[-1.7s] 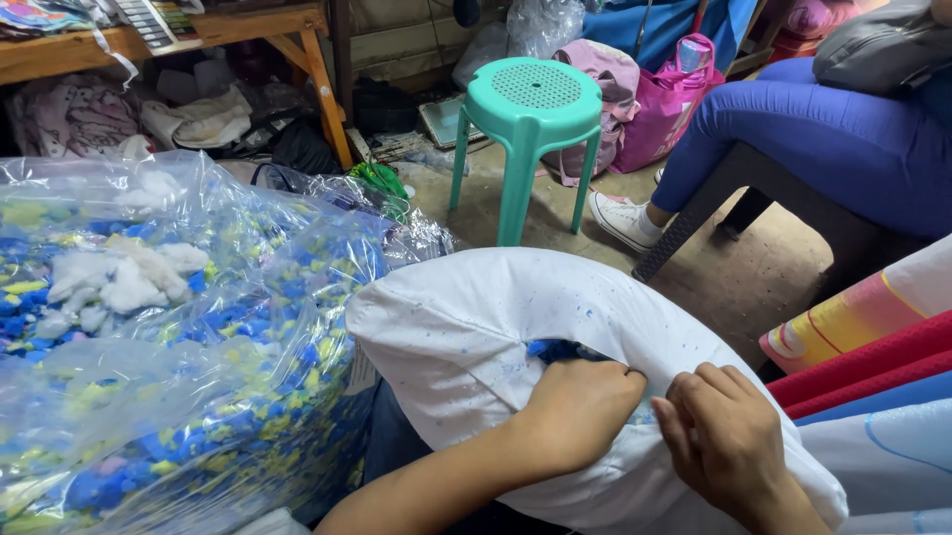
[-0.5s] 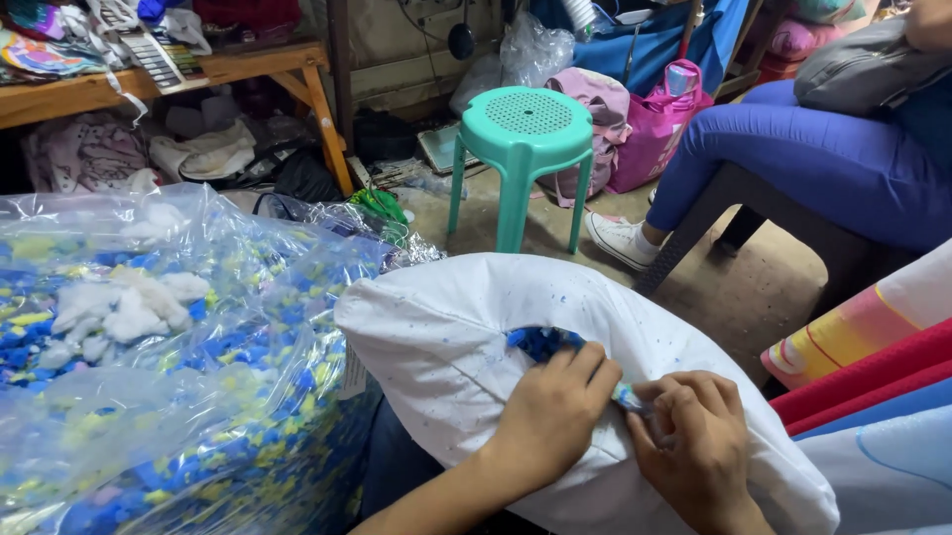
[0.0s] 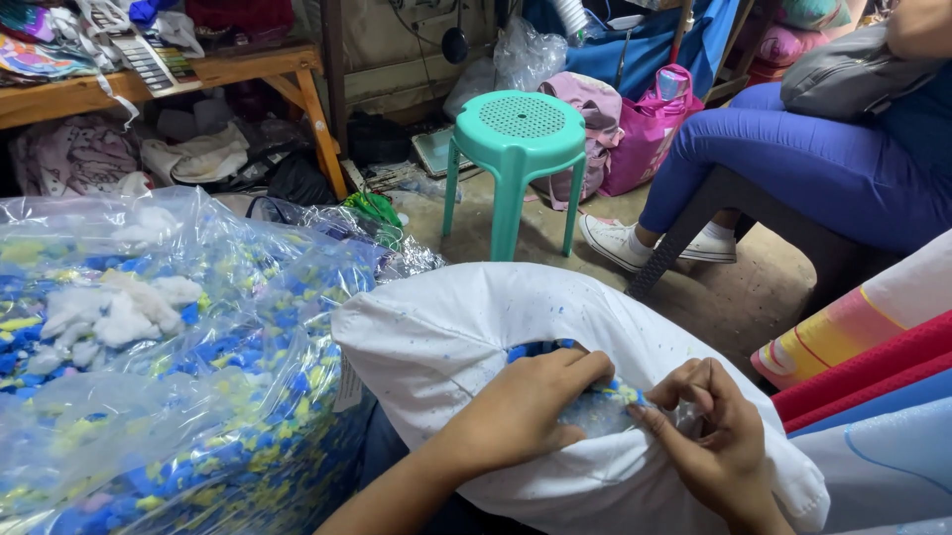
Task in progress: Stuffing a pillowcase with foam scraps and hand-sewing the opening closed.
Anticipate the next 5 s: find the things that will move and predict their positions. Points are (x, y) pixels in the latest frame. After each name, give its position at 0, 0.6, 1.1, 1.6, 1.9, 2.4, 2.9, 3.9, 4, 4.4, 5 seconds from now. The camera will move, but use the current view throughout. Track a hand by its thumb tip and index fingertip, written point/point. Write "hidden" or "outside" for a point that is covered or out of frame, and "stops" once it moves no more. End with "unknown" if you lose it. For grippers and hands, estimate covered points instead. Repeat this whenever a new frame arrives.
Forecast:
white stuffed pillowcase: (568, 391) (579, 385) (578, 396) (585, 388) (588, 389) (586, 380) (589, 376) (584, 377) (584, 377) (590, 381) (592, 379)
sewing needle with white thread: (640, 404) (642, 397) (638, 412) (651, 408) (657, 414) (646, 415) (631, 412) (700, 446) (694, 458) (719, 463) (629, 392)
left hand: (578, 432)/(598, 379) (570, 396)/(627, 361) (592, 407)/(612, 396) (587, 392)/(610, 369) (602, 386)/(607, 374) (614, 379)/(615, 357) (623, 377)/(626, 352) (618, 385)/(634, 366) stops
right hand: (636, 407)/(694, 419) (644, 408)/(662, 414) (637, 426)/(677, 447) (645, 418)/(680, 390) (650, 420)/(704, 433) (653, 424)/(673, 446) (653, 418)/(667, 442) (725, 460)/(755, 502) (721, 464)/(738, 496) (737, 479)/(715, 452) (635, 389)/(655, 401)

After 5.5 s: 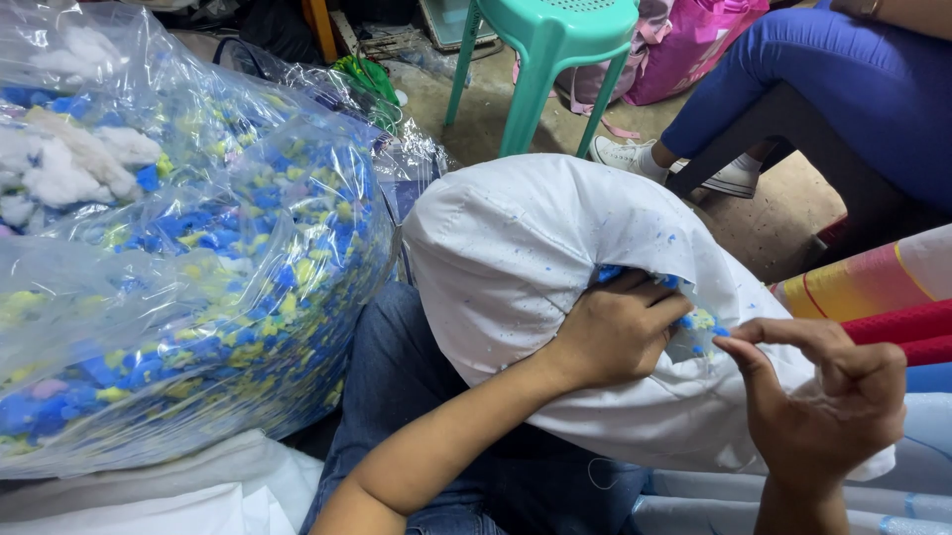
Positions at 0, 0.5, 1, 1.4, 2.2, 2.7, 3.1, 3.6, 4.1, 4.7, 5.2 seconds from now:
white stuffed pillowcase: (632, 312) (627, 312) (625, 307) (625, 309) (622, 320) (612, 322) (604, 337) (598, 338) (594, 336) (593, 332) (602, 326)
sewing needle with white thread: (717, 337) (649, 282) (684, 339) (696, 347) (694, 339) (693, 335) (704, 380) (688, 360) (680, 361) (683, 352) (691, 345)
left hand: (663, 326)/(685, 310) (686, 324)/(670, 333) (661, 318)/(678, 305) (660, 314)/(677, 306) (657, 326)/(677, 329) (662, 356)/(680, 337) (661, 368)/(658, 373) (657, 366)/(663, 360) (642, 373)/(655, 358) (623, 358)/(662, 334) (640, 354)/(677, 329)
right hand: (708, 336)/(810, 365) (667, 284)/(708, 278) (680, 341)/(718, 355) (694, 350)/(765, 398) outside/(928, 394) (726, 349)/(719, 343) (748, 397)/(726, 386) (734, 358)/(697, 360) (709, 357)/(682, 360) (692, 354)/(684, 360) (696, 350)/(695, 349)

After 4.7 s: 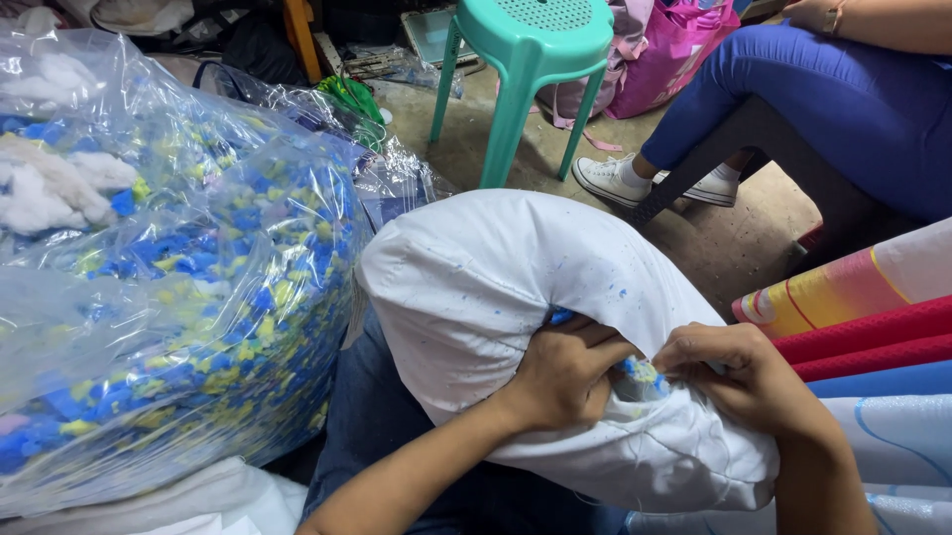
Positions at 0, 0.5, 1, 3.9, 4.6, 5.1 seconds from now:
white stuffed pillowcase: (568, 349) (578, 344) (578, 343) (625, 283) (597, 366) (590, 369)
sewing needle with white thread: (657, 369) (664, 361) (666, 356) (595, 471) (677, 387) (674, 401)
left hand: (599, 376)/(636, 350) (616, 371)/(652, 345) (626, 365)/(646, 336) (655, 281)/(682, 260) (639, 417)/(655, 402) (644, 421)/(652, 412)
right hand: (666, 370)/(658, 377) (670, 366)/(669, 365) (675, 364)/(673, 363) (654, 471)/(627, 459) (713, 401)/(686, 390) (717, 427)/(686, 412)

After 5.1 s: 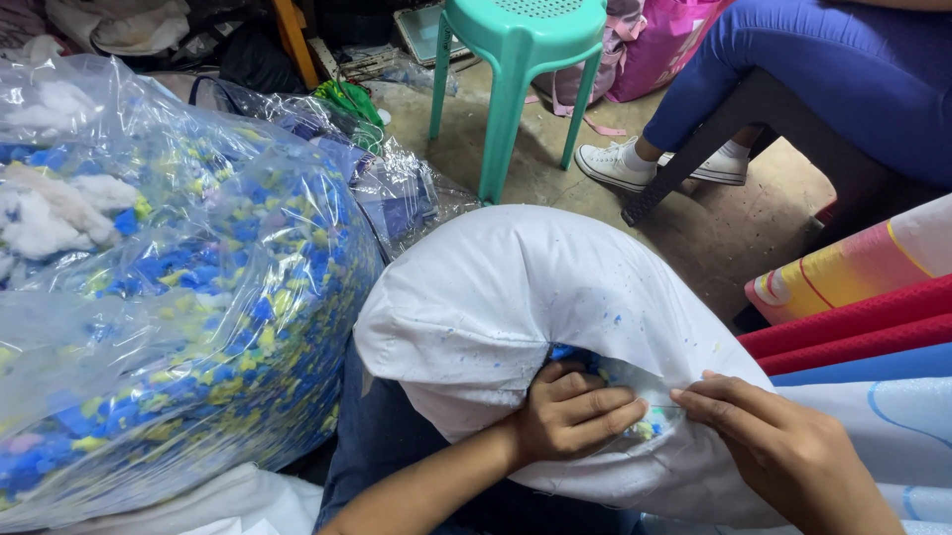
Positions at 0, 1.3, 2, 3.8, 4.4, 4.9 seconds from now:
white stuffed pillowcase: (580, 364) (579, 354) (577, 345) (592, 323) (586, 312) (600, 303)
sewing needle with white thread: (669, 392) (676, 382) (672, 368) (873, 206) (620, 334) (556, 440)
left hand: (633, 415)/(643, 406) (628, 376)/(658, 358) (626, 363)/(650, 352) (618, 320)/(634, 303) (608, 308)/(630, 290) (614, 298)/(654, 291)
right hand: (714, 417)/(681, 403) (687, 391)/(682, 393) (690, 370)/(682, 370) (888, 200)/(878, 217) (624, 341)/(618, 337) (539, 522)/(529, 524)

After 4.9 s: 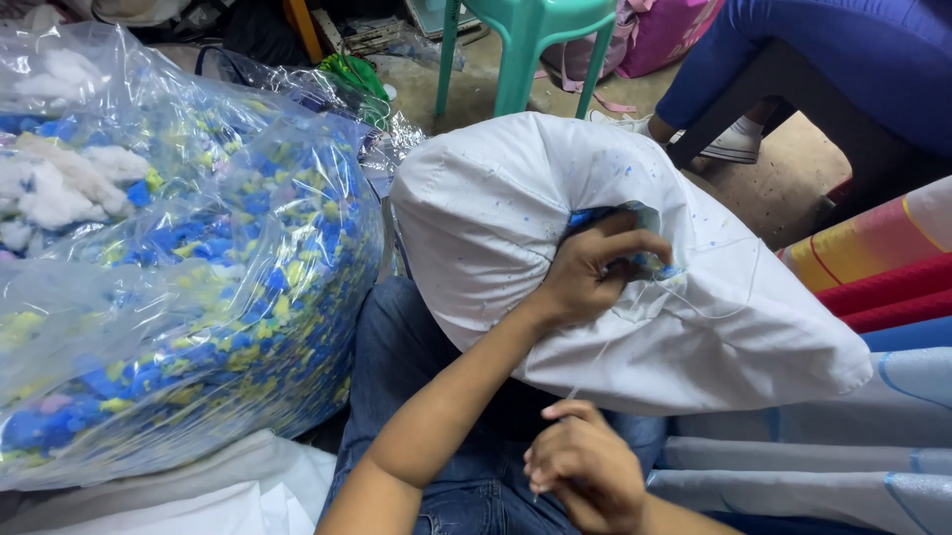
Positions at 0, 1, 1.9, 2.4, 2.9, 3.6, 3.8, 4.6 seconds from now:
white stuffed pillowcase: (610, 270) (630, 236) (631, 184) (642, 200) (585, 294) (571, 315) stops
sewing needle with white thread: (565, 401) (501, 426) (502, 423) (498, 427) (709, 330) (659, 348) (659, 346) (678, 357)
left hand: (625, 266)/(666, 257) (658, 214)/(715, 191) (668, 133)/(700, 113) (677, 164)/(703, 138) (635, 303)/(652, 275) (633, 356)/(660, 348) (635, 347)/(645, 339) (575, 318)/(580, 337)
right hand: (547, 478)/(537, 480) (480, 453)/(483, 451) (485, 453)/(485, 452) (484, 474)/(484, 469) (712, 340)/(718, 339) (657, 361)/(664, 349) (659, 358)/(667, 348) (675, 356)/(683, 357)

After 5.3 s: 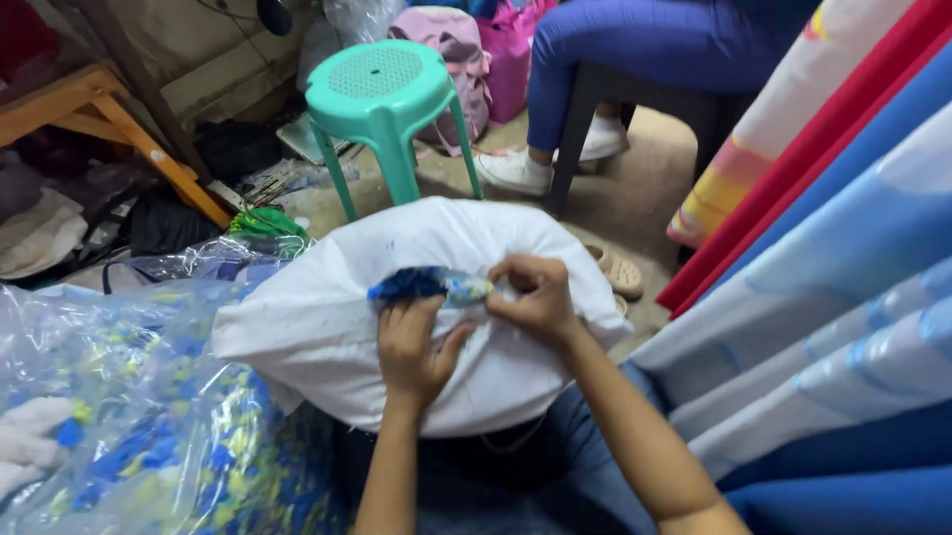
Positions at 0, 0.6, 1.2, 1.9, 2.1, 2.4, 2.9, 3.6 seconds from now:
white stuffed pillowcase: (424, 315) (438, 333) (377, 342) (425, 253) (447, 239) (462, 245) (457, 305) (463, 304)
left hand: (476, 331)/(446, 302) (483, 333)/(455, 326) (454, 339)/(427, 336) (471, 240)/(455, 221) (485, 229)/(465, 220) (496, 247)/(476, 226) (507, 337)/(497, 320) (450, 309)/(444, 297)
right hand: (482, 295)/(494, 283) (488, 294)/(494, 287) (458, 286)/(461, 277) (464, 198)/(459, 200) (431, 295)/(441, 296) (470, 319)/(467, 321) (520, 247)/(511, 280) (503, 291)/(551, 316)

